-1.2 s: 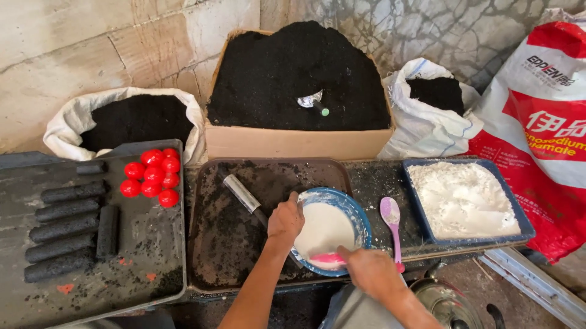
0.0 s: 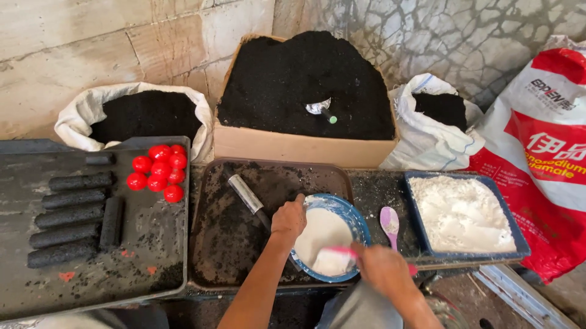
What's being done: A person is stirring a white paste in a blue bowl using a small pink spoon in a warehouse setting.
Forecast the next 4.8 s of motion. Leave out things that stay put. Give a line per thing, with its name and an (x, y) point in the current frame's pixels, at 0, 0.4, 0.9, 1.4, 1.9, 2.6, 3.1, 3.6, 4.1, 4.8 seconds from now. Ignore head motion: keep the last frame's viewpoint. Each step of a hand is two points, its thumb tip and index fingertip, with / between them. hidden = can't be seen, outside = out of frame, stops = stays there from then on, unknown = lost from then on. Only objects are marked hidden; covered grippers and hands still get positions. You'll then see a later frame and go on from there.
pink plastic spoon: (355, 255) (340, 220) (333, 261) (350, 213) (333, 251) (342, 219) (349, 255) (349, 215) (332, 244) (342, 219)
right hand: (364, 256)/(359, 258) (348, 221)/(344, 218) (338, 271)/(333, 261) (358, 220)/(357, 218) (339, 261)/(333, 250) (351, 223)/(346, 222) (358, 260)/(354, 260) (358, 213)/(357, 218) (345, 246)/(332, 239) (349, 223)/(347, 225)

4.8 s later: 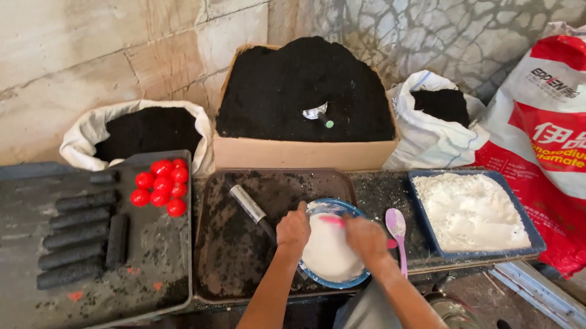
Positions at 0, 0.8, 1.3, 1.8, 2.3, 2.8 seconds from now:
pink plastic spoon: (345, 224) (358, 235) (338, 241) (354, 253) (350, 234) (354, 269)
right hand: (353, 227)/(351, 230) (366, 240)/(362, 237) (346, 243)/(340, 242) (365, 257)/(364, 259) (358, 234)/(356, 236) (365, 268)/(357, 267)

